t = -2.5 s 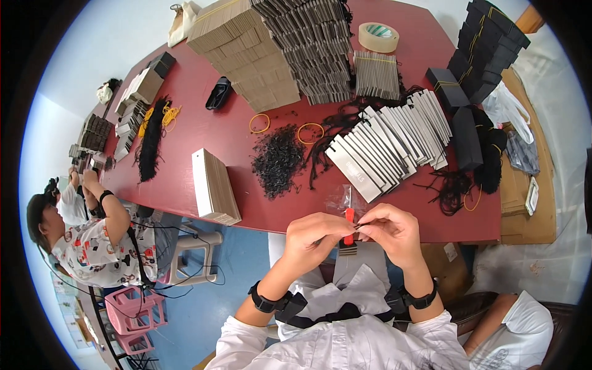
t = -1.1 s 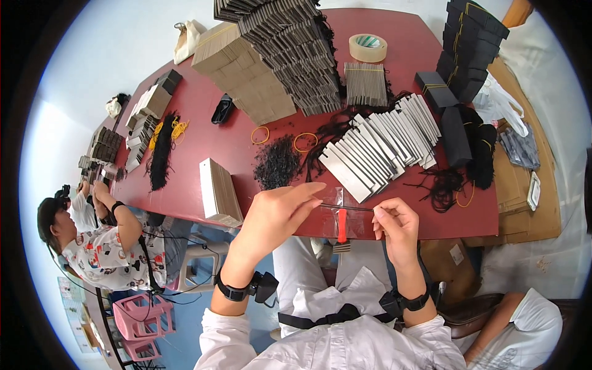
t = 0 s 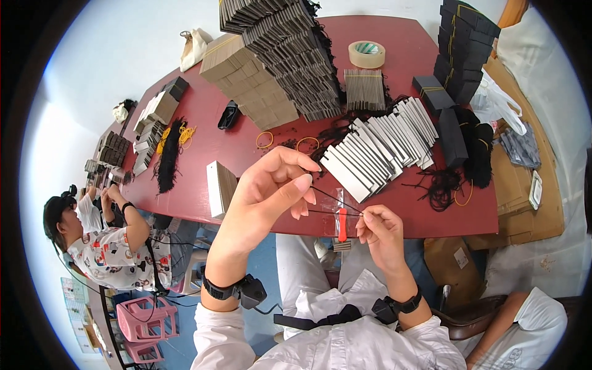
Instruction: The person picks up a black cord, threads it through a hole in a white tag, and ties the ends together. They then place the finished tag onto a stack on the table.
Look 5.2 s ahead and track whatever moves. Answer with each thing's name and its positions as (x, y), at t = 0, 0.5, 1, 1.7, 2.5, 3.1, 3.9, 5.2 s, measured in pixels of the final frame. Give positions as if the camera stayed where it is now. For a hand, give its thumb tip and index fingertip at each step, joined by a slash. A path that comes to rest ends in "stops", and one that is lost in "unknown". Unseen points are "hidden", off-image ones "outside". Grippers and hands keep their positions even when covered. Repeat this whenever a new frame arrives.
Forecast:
black cord: (337, 203) (332, 229) (321, 235) (291, 241) (296, 239) (297, 239) (303, 239) (326, 247)
left hand: (304, 177)/(311, 165) (318, 238)/(315, 219) (311, 242)/(310, 234) (285, 242)/(284, 237) (301, 244)/(297, 236) (302, 242)/(297, 236) (300, 241)/(300, 236) (326, 251)/(331, 248)
right hand: (369, 214)/(363, 213) (353, 235)/(352, 231) (329, 236)/(328, 234) (309, 195)/(312, 188) (307, 241)/(299, 237) (308, 241)/(304, 238) (308, 244)/(307, 235) (333, 250)/(325, 240)

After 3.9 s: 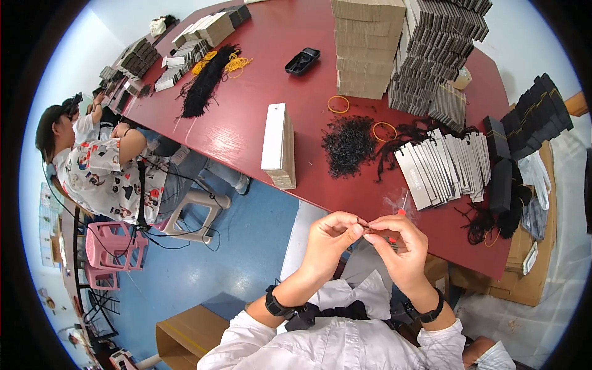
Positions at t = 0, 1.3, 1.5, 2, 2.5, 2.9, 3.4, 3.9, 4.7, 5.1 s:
black cord: (364, 228) (387, 245) (386, 245) (391, 246) (405, 241) (400, 229) (388, 233) (388, 239) (391, 251) (392, 254)
small black safety pin: (369, 229) hidden hidden hidden hidden hidden hidden hidden (397, 260) (400, 262)
left hand: (359, 229)/(359, 223) (387, 249)/(389, 246) (388, 250)/(389, 247) (390, 252)/(390, 250) (402, 244)/(404, 236) (391, 227)/(394, 235) (396, 249)/(395, 243) (393, 256)/(393, 251) (389, 257)/(391, 255) (393, 261)/(393, 256)
right hand: (369, 235)/(374, 225) (393, 249)/(393, 237) (392, 248)/(395, 240) (394, 253)/(398, 245) (408, 239)/(409, 238) (412, 235)/(414, 234) (403, 245)/(407, 242) (402, 250)/(404, 247) (399, 254)/(401, 250) (399, 258)/(407, 251)

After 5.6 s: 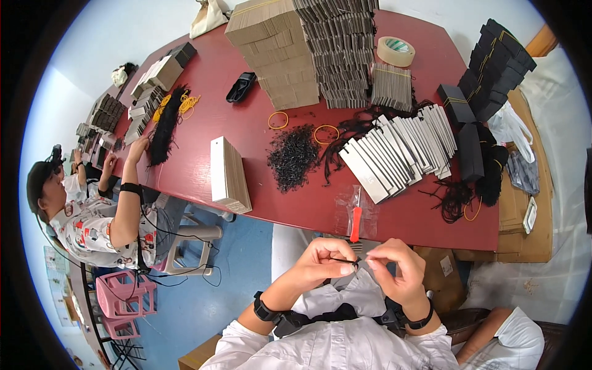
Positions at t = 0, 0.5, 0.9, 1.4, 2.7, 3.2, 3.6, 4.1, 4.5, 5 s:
black cord: (345, 261) (345, 261) (345, 252) (348, 247) (347, 237) (345, 239) (344, 237) (344, 240) (345, 247) (338, 240)
small black safety pin: (357, 271) (356, 269) (360, 257) hidden hidden hidden hidden hidden hidden hidden
left hand: (347, 270)/(351, 264) (351, 268)/(352, 264) (354, 258)/(357, 252) (359, 247)/(358, 240) (353, 233)/(351, 228) (356, 237)/(358, 234) (355, 235)/(358, 234) (355, 238)/(358, 233) (352, 245)/(351, 239) (347, 239)/(348, 236)
right hand: (369, 260)/(371, 253) (367, 267)/(365, 259) (365, 260)/(365, 250) (368, 245)/(371, 238) (366, 236)/(369, 231) (366, 242)/(367, 235) (366, 241)/(367, 232) (367, 239)/(369, 234) (364, 252)/(363, 247) (362, 244)/(363, 235)

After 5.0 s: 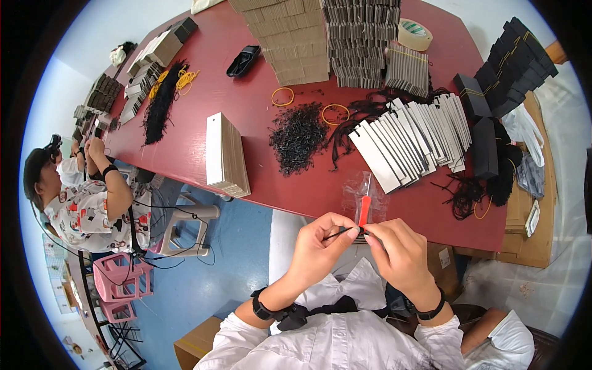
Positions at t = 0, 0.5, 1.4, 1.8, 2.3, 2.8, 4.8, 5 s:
black cord: (344, 231) (350, 237) stops
left hand: (355, 231)/(355, 228) (362, 238)/(365, 232) (363, 240)/(365, 238) (362, 241)/(367, 239) stops
right hand: (370, 238)/(373, 229) (377, 240)/(376, 235) (375, 243)/(378, 241) stops

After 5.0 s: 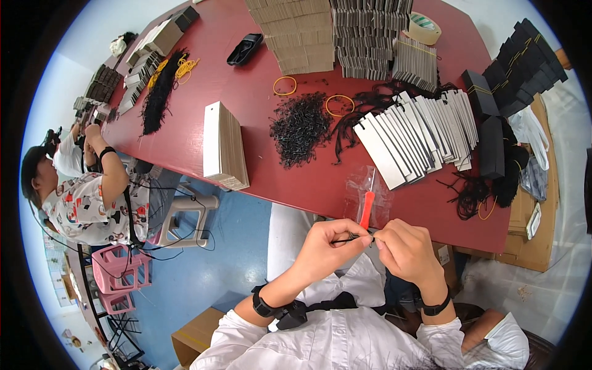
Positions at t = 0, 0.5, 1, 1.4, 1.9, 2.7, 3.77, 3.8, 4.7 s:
black cord: (352, 239) (354, 240) (367, 246) (360, 252) (348, 244) (339, 252) (343, 270) (343, 271) (336, 274)
left hand: (367, 239)/(369, 239) (369, 238)/(374, 238) (361, 240)/(361, 239) (338, 250)/(341, 245) (316, 238)/(318, 238) (310, 229)/(312, 210) (312, 257)/(319, 251) (305, 257)/(314, 251) (294, 249)/(303, 246)
right hand: (380, 241)/(382, 240) (364, 251)/(367, 229) (378, 250)/(378, 242) (378, 262)/(379, 255) (374, 258)/(374, 251) (372, 263)/(373, 261) (367, 277)/(364, 268) (367, 277)/(364, 267) (381, 266)/(361, 267)

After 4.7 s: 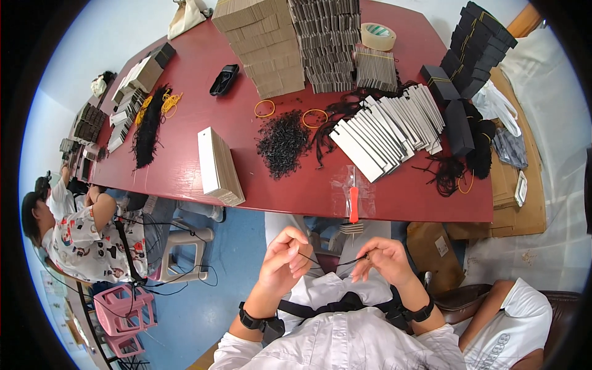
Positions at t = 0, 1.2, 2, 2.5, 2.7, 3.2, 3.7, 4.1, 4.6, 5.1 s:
black cord: (337, 265) (335, 261) (364, 243) (360, 241) (362, 240) (358, 251) (362, 248) (357, 262) (346, 243) (326, 211)
white tag: hidden hidden hidden hidden hidden hidden hidden hidden (378, 270) (355, 257)
left hand: (294, 247)/(301, 243) (290, 241)/(294, 229) (340, 241)/(340, 238) (340, 238)/(343, 233) (344, 239)/(346, 234) (345, 253)/(345, 251) (348, 253)/(345, 249) (349, 266)/(347, 263) (363, 274)/(369, 269) (307, 168)/(302, 163)
right hand: (378, 251)/(360, 257) (365, 271)/(365, 270) (383, 247)/(381, 249) (373, 249)/(371, 250) (375, 245)/(373, 247) (371, 249)/(369, 250) (375, 249)/(371, 247) (366, 267)/(369, 261) (356, 278)/(357, 252) (355, 275)/(345, 255)

